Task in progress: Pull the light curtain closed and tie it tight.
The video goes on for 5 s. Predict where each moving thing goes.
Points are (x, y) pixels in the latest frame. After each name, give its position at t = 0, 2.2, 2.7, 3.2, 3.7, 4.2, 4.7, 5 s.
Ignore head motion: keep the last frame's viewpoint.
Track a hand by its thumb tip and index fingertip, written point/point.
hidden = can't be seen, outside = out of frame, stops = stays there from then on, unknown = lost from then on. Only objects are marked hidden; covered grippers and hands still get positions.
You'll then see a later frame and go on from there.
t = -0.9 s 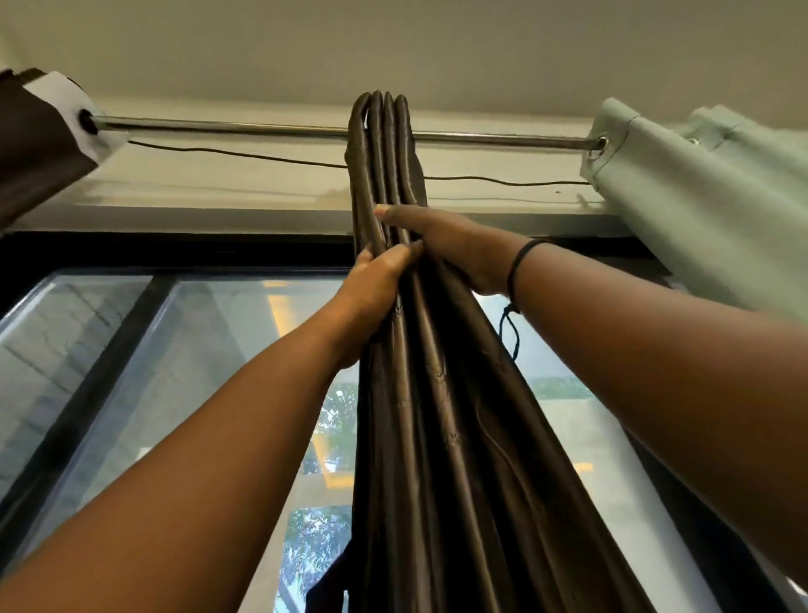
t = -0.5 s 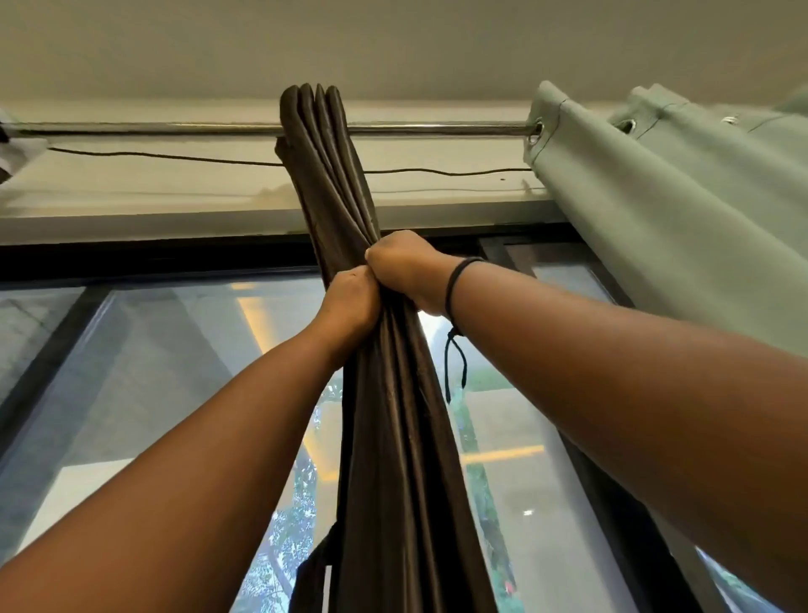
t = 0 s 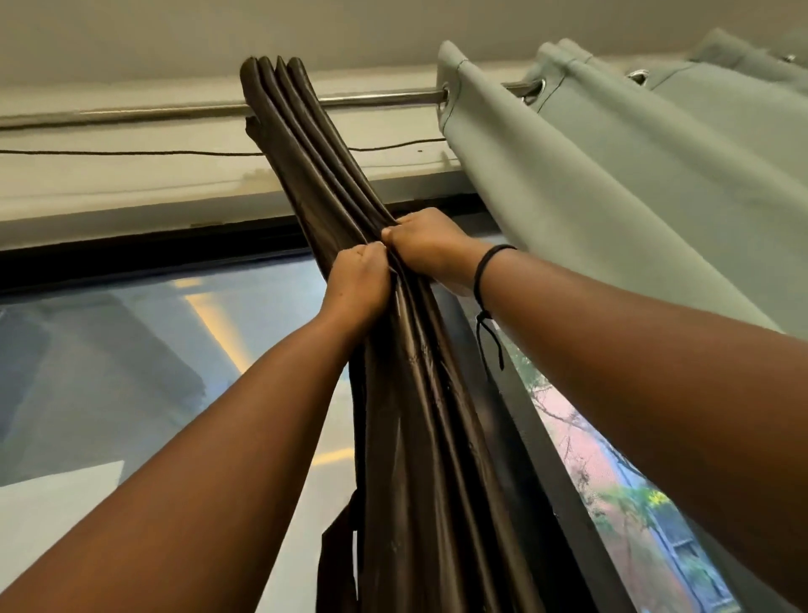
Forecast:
dark brown curtain: (410, 392) hidden hidden outside outside outside outside outside
brown fabric tie strap: (336, 550) (336, 550) (336, 550) (336, 550) (327, 531) (319, 512) outside outside

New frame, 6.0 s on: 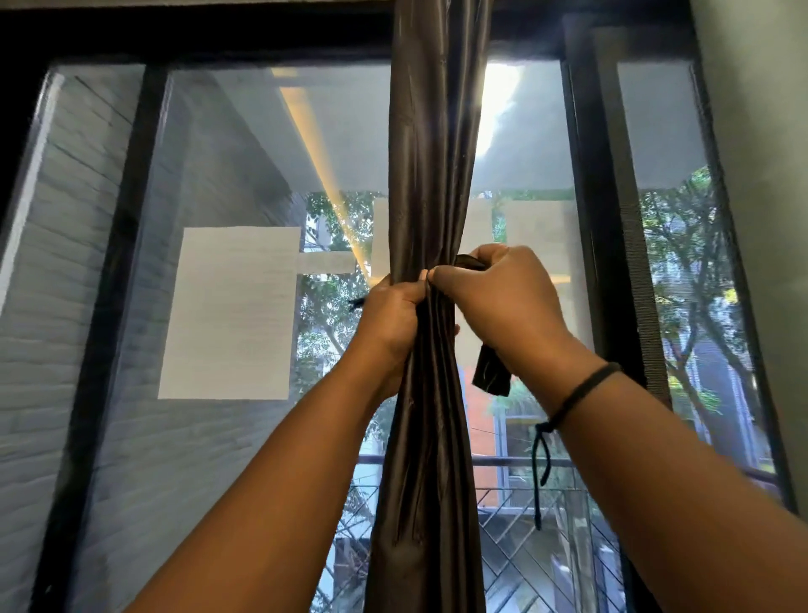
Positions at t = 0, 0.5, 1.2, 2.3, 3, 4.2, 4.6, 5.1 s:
dark brown curtain: (432, 341) (447, 343) (461, 340) (467, 338) (489, 322) (476, 330) (494, 342) (487, 352)
brown fabric tie strap: (470, 263) (482, 256) (403, 285) (496, 259) (457, 257) (465, 252) (492, 263) (481, 254)
left hand: (434, 282)/(447, 283) (443, 280)/(423, 237) (402, 268)/(408, 274) (478, 261)/(507, 261) (482, 259)/(494, 262) (471, 282)/(477, 228) (489, 272)/(464, 217) (543, 269)/(500, 272)
right hand: (434, 270)/(461, 289) (441, 271)/(441, 271) (458, 274)/(454, 273) (464, 285)/(455, 295) (455, 195)/(492, 265) (469, 255)/(469, 255) (461, 259)/(469, 267) (466, 243)/(478, 265)

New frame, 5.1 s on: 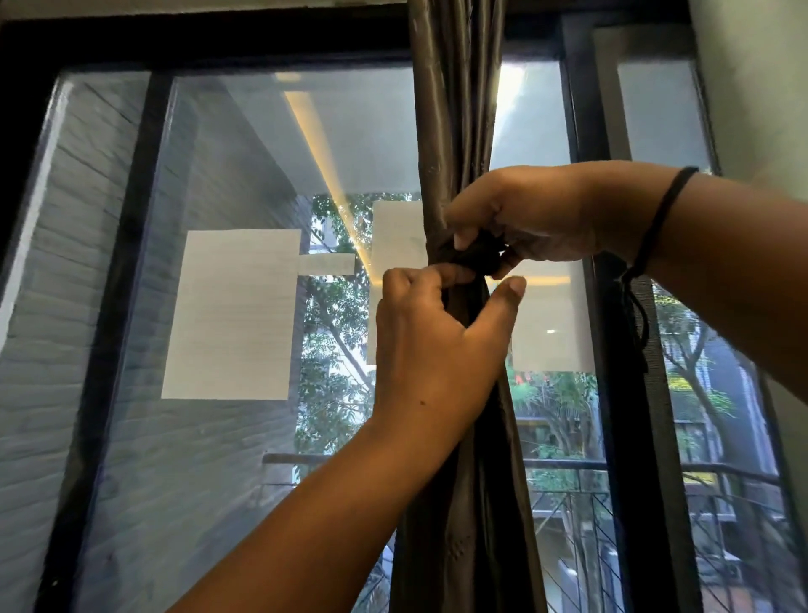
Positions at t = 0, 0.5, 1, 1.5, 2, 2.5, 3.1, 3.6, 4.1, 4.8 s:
dark brown curtain: (473, 354) (470, 356) (481, 343) (491, 329) (482, 327) (461, 373) (440, 442) (430, 490) (440, 606) (458, 575)
brown fabric tie strap: (467, 257) (459, 263) (479, 270) (486, 283) (469, 272) (457, 311) stops
left hand: (527, 272)/(487, 275) (491, 258)/(500, 282) (471, 277)/(451, 337) (499, 331)/(481, 389) (474, 329)/(459, 392) (499, 418)/(458, 407) (336, 419)/(344, 418) (431, 523)/(407, 510) (349, 585)/(345, 589) (416, 609)/(390, 554)
right hand: (453, 246)/(464, 267) (447, 277)/(454, 289) (502, 246)/(480, 247) (487, 225)/(489, 229) (475, 208)/(473, 207) (476, 379)/(490, 388) (562, 450)/(549, 449) (459, 559)/(471, 544) (544, 590)/(539, 591) (518, 601)/(534, 574)

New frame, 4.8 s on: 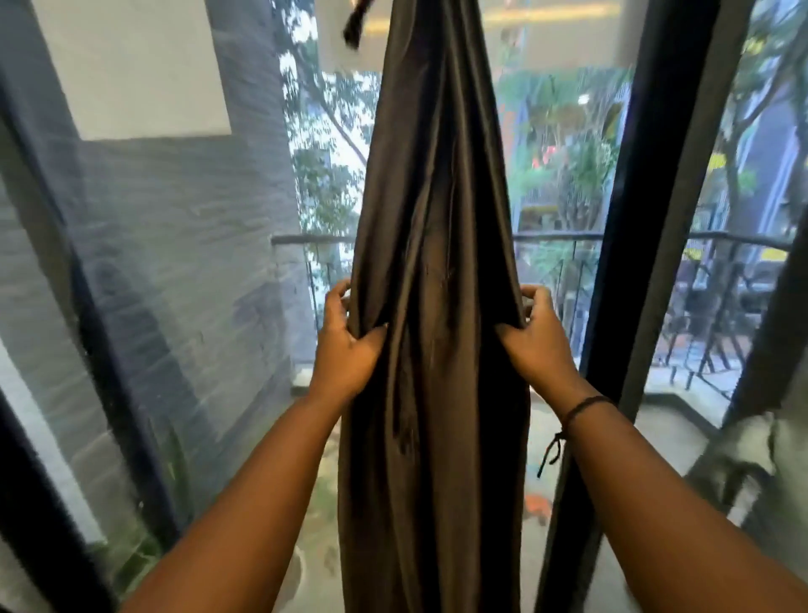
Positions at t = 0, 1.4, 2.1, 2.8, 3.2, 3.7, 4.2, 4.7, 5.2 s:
dark brown curtain: (437, 303) (460, 23) hidden hidden hidden hidden hidden hidden hidden
left hand: (390, 321)/(363, 280) outside outside unknown
right hand: (489, 314)/(508, 294) outside outside unknown

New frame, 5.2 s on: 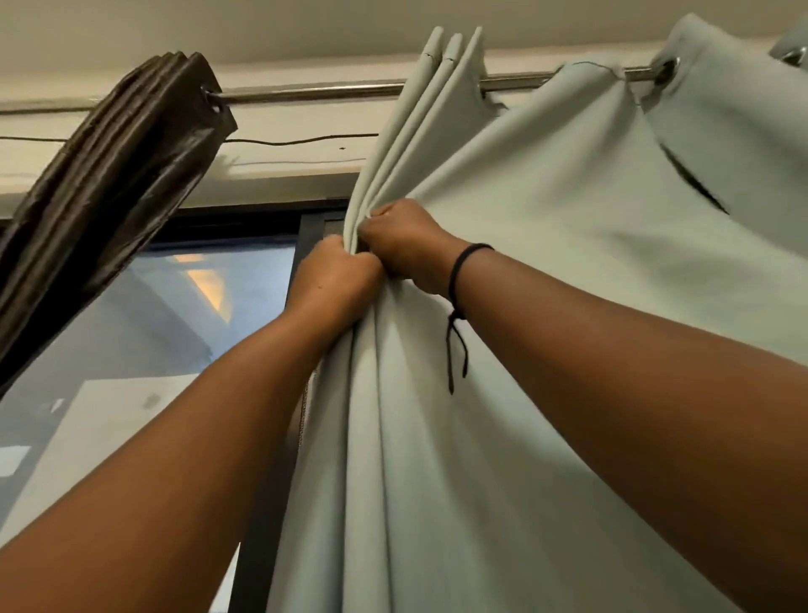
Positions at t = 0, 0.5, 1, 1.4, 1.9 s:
light green curtain: (454, 354) (538, 337) (619, 320) (533, 348) (512, 370)
left hand: (370, 256)/(361, 249) (509, 196)/(437, 217) (617, 252)/(522, 210) (534, 267)/(479, 226) (506, 297)/(509, 274)
right hand: (360, 231)/(360, 235) (488, 210)/(485, 229) (694, 250)/(703, 246) (516, 214)/(504, 215) (498, 235)/(485, 242)

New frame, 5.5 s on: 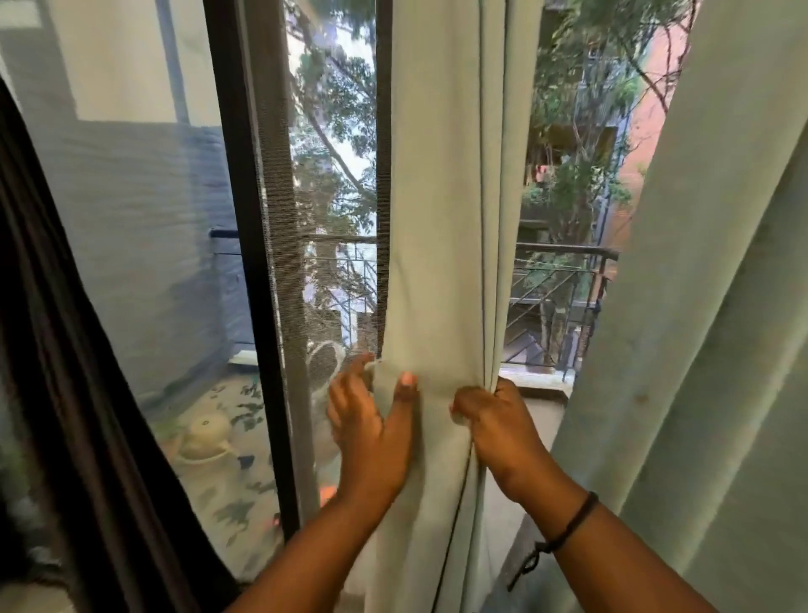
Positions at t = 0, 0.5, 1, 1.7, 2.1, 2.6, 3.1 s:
light green curtain: (444, 303) (469, 300) (397, 275) (378, 255) (369, 254) (380, 270) (356, 290)
light green fabric tie strap: hidden hidden hidden hidden (423, 405) (428, 413) (402, 382)
left hand: (411, 371)/(381, 344) (452, 343)/(493, 343) (381, 327)/(376, 319) (342, 291)/(359, 297) (389, 306)/(392, 297) (399, 315)/(401, 307) (364, 313)/(382, 310)
right hand: (448, 400)/(442, 408) (479, 410)/(425, 402) (370, 340)/(372, 342) (350, 314)/(365, 300) (358, 332)/(359, 305) (363, 326)/(380, 301) (394, 331)/(379, 322)

